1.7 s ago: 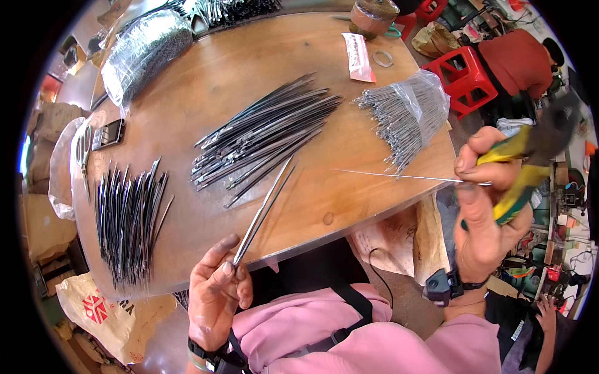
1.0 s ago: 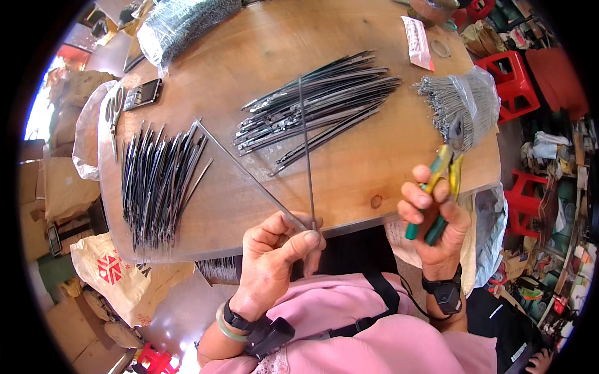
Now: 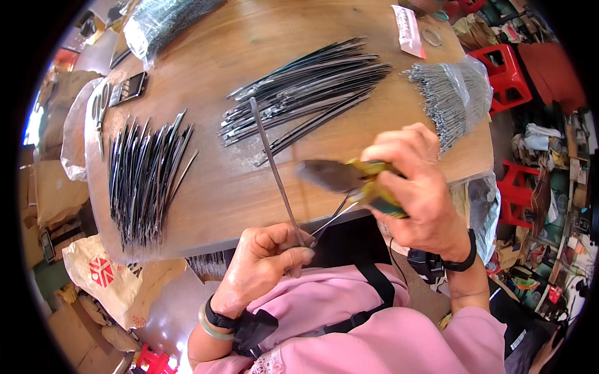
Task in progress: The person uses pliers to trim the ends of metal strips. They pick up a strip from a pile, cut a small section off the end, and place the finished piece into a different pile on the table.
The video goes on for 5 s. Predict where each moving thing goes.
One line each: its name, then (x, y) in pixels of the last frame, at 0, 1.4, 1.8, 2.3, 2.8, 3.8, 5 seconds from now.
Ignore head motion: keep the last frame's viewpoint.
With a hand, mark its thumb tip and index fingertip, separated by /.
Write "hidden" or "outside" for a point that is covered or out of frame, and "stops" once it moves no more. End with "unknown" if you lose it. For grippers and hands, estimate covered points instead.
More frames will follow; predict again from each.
yellow-green pliers: (360, 181) (334, 231) (426, 132) (540, 155) (462, 150) (459, 154) (351, 215)
hinged metal strip pair: (285, 201) (314, 219) (199, 187) (201, 176) stops
hinged metal strip pair: hidden hidden hidden (313, 131) (257, 137) (310, 191) (341, 193)
thin silver wire: hidden hidden hidden (494, 164) (446, 186) (370, 216) (332, 255)
left hand: (309, 254)/(309, 252) (295, 223)/(290, 228) (173, 214)/(172, 208) (273, 171)/(268, 166) (219, 215)/(218, 209) (314, 243)/(317, 235) (315, 248)/(332, 240)
right hand: (376, 201)/(374, 183) (348, 259)/(354, 241) (440, 156)/(443, 143) (464, 181)/(479, 166) (462, 169)/(456, 160) (426, 198)/(426, 186) (375, 227)/(372, 217)

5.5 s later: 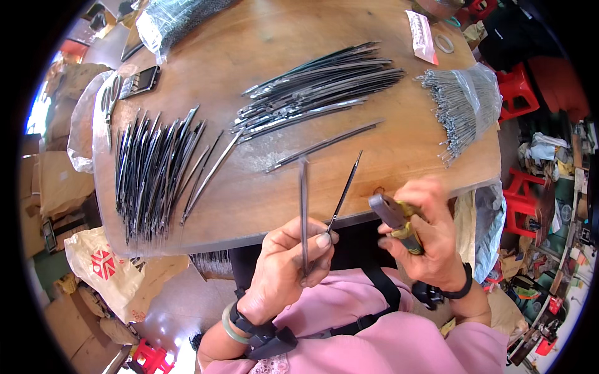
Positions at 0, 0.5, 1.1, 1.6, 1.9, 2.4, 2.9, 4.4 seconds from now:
yellow-green pliers: (398, 221) (339, 238) (423, 137) (531, 155) (527, 166) (455, 167) (446, 191) (358, 208)
hinged metal strip pair: (316, 215) (311, 226) (253, 190) stops
hinged metal strip pair: (323, 145) (323, 145) (323, 145) (318, 128) (280, 154) (365, 184) (300, 145) (305, 225)
thin silver wire: hidden hidden hidden hidden (472, 181) (385, 231) (357, 233) (339, 246)
left hand: (325, 237)/(331, 239) (301, 226)/(301, 232) (248, 204)/(237, 167) (265, 167)/(266, 163) (227, 191)/(228, 188) (356, 258)/(363, 212) (343, 241)/(339, 224) (310, 255)/(322, 232)
right hand: (382, 244)/(394, 220) (351, 269)/(359, 247) (447, 151)/(450, 147) (489, 166)/(497, 159) (508, 181)/(508, 166) (449, 197)/(444, 177) (411, 230)/(412, 218) (375, 226)/(376, 215)

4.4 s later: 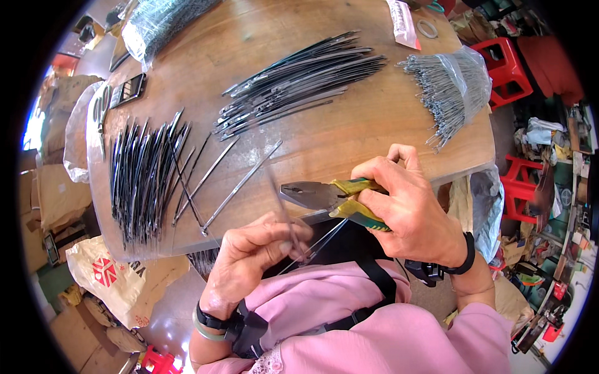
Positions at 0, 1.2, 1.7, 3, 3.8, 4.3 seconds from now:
yellow-green pliers: (343, 199) (367, 228) (324, 227) (417, 131) (436, 123) (444, 126)
hinged metal strip pair: (288, 220) (356, 233) (252, 249) hidden hidden hidden
left hand: (297, 250)/(308, 225) (325, 238)/(318, 236) (251, 233)/(253, 228) (247, 156)/(242, 120) (251, 149)/(246, 147) (253, 157)/(249, 153)
right hand: (362, 217)/(361, 205) (371, 261)/(360, 233) (334, 260)/(328, 230) (439, 147)/(442, 143) (469, 144)/(475, 135) (477, 151)/(481, 140)

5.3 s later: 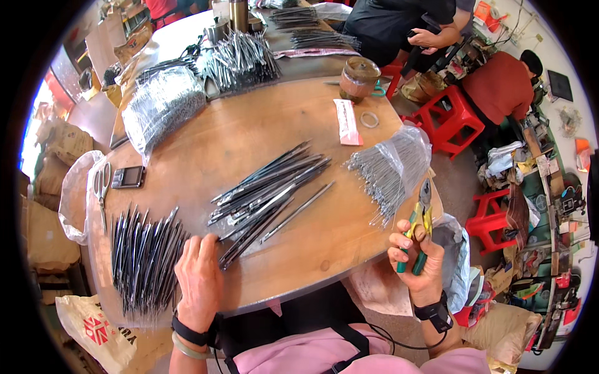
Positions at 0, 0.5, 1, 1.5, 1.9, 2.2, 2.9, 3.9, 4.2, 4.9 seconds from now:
yellow-green pliers: (420, 217) (398, 220) (409, 223) (298, 276) (296, 285) (294, 288) (321, 305) (404, 199) (363, 221) (435, 113)
hinged metal strip pair: (251, 221) (241, 241) (260, 272) (276, 265) (255, 270) (280, 267) (291, 296) (202, 257) stops
thin silver wire: hidden hidden (332, 285) (296, 302) (287, 315) hidden hidden hidden hidden hidden
left hand: (213, 249)/(215, 242) (237, 298)/(235, 264) (287, 314)/(280, 304) (289, 323)/(286, 316) (276, 316)/(285, 301) (293, 299)/(301, 300) (278, 305)/(282, 302) (235, 264)/(228, 241) (239, 264)/(232, 245) (239, 263)/(234, 251)
right hand: (430, 243)/(422, 235) (391, 251)/(386, 246) (384, 261)/(384, 248) (327, 285)/(323, 277) (330, 293)/(320, 282) (326, 291)/(320, 281) (330, 325)/(324, 305) (393, 228)/(394, 220) (385, 231)/(384, 222) (421, 115)/(419, 121)

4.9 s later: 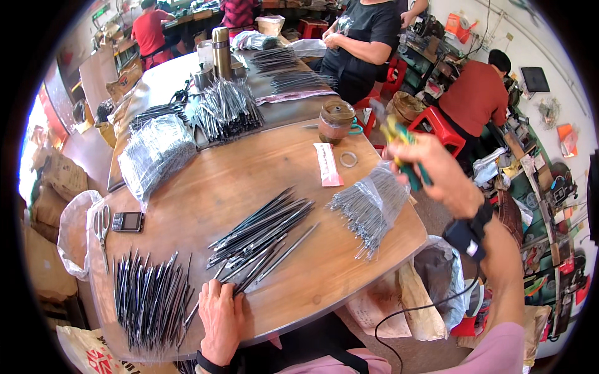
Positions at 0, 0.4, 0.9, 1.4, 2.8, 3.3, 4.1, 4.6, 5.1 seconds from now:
yellow-green pliers: (403, 150) (377, 222) (352, 237) (367, 255) (350, 263) (347, 269) (299, 314) (290, 324) (321, 331)
hinged metal strip pair: hidden (236, 271) (206, 260) (239, 306) (260, 300) (281, 306) (289, 296) (276, 311) (300, 325)
thin silver wire: hidden hidden hidden hidden (310, 328) (309, 319) (294, 339) hidden hidden
left hand: (238, 301)/(233, 291) (224, 295)/(222, 291) (209, 300)/(198, 277) (250, 339)/(242, 315) (279, 334)/(274, 343) (290, 348)/(289, 350) (282, 354)/(294, 340) (290, 332)/(295, 333) (281, 335)/(284, 332)
right hand: (391, 154)/(390, 159) (374, 241)/(373, 232) (368, 249)/(369, 243) (389, 256)/(386, 252) (361, 284)/(355, 277) (336, 300)/(337, 292) (323, 322)/(316, 313) (313, 326)/(309, 318) (329, 350)/(320, 331)

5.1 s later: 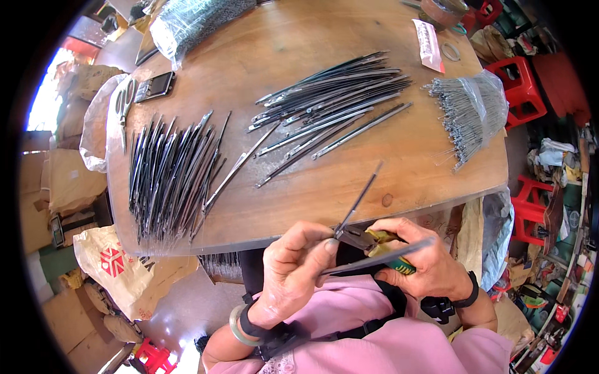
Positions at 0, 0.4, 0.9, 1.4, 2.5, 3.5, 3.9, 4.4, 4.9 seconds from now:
yellow-green pliers: (378, 247) (347, 236) (389, 205) (485, 134) (479, 179) (475, 183) (462, 173) (376, 219) (368, 227)
hinged metal strip pair: (360, 234) (328, 212) (239, 161) hidden hidden hidden hidden hidden hidden
hinged metal strip pair: hidden hidden hidden (306, 149) (251, 186) (330, 202) (328, 203) (317, 197) (320, 204)
thin silver wire: hidden hidden hidden hidden hidden (389, 236) (381, 233) (356, 249) (350, 261)
left hand: (332, 243)/(336, 239) (300, 230)/(302, 230) (211, 204)/(198, 174) (263, 188)/(260, 172) (275, 268)/(283, 212) (332, 261)/(329, 264) (331, 263)/(330, 263) (336, 271)/(335, 272) (323, 278)/(343, 263)
right hand: (379, 275)/(377, 247) (354, 272)/(352, 242) (377, 237)/(384, 219) (471, 163)/(474, 156) (481, 197)/(477, 188) (444, 218)/(448, 209) (431, 214)/(435, 206) (401, 238)/(402, 223) (393, 241)/(388, 230)

